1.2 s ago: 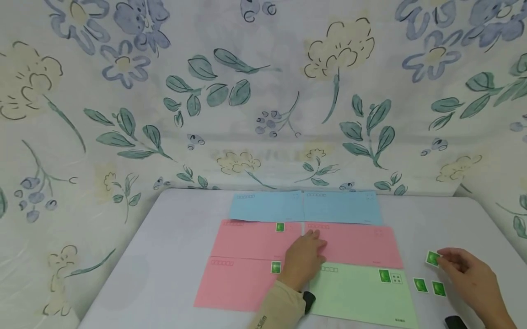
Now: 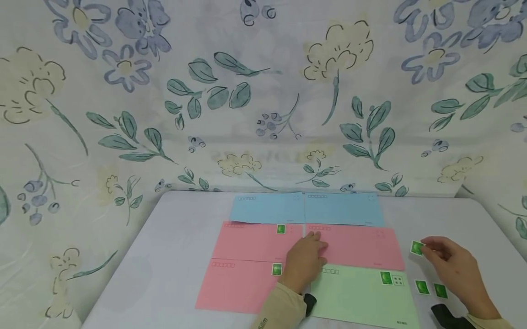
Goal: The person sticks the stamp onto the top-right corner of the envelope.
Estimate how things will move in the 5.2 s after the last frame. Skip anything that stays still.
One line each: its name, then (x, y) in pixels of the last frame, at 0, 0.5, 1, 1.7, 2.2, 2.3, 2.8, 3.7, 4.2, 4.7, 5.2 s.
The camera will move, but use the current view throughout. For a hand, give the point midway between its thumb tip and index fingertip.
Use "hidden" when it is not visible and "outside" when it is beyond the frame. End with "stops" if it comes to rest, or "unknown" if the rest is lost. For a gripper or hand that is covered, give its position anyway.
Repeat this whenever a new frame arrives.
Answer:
green postage stamp: (417, 248) (408, 243) (401, 239) (391, 237) (384, 231) (383, 231) (380, 229) (371, 229) stops
right hand: (407, 242) (398, 237) (390, 233) (381, 230) (372, 226) (371, 225) (368, 225) (358, 223) stops

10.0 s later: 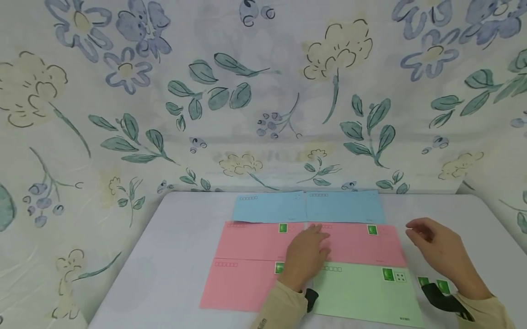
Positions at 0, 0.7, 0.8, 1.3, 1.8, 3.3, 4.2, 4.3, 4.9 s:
left hand: (314, 240) (293, 228) (289, 227) (269, 220) (252, 212) (246, 208) stops
right hand: (391, 227) (409, 241) (411, 243) (410, 255) (408, 264) (409, 276) (408, 277) (408, 277) (409, 271)

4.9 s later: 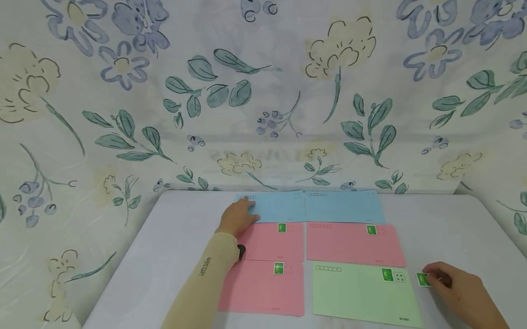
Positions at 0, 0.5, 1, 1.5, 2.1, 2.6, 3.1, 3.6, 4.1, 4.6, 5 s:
green postage stamp: (424, 279) (423, 273) (415, 264) (400, 254) (378, 242) (358, 230) (343, 223) (326, 216) (317, 211) (309, 209) (304, 206)
right hand: (407, 271) (409, 264) (402, 257) (387, 248) (365, 237) (345, 226) (330, 218) (315, 212) (305, 207) (298, 204) (293, 202)

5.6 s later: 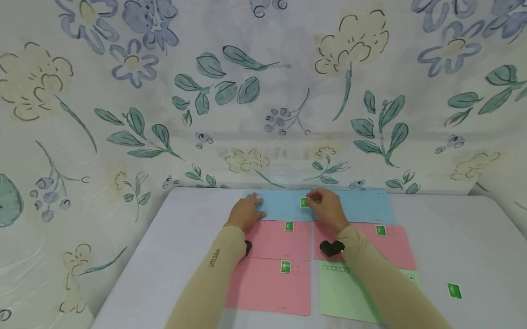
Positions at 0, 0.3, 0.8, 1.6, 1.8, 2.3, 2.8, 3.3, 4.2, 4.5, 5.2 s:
green postage stamp: (305, 202) (301, 200) (298, 197) stops
right hand: (293, 198) (289, 197) (287, 193) stops

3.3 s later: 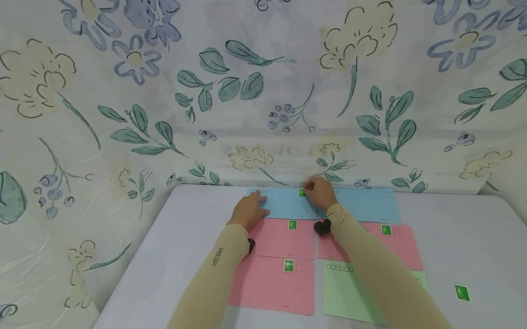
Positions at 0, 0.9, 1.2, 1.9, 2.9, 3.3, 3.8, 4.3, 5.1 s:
right hand: (291, 189) (290, 189) (290, 189) (290, 189) (290, 189) (293, 188) (297, 192) (304, 194) (320, 211)

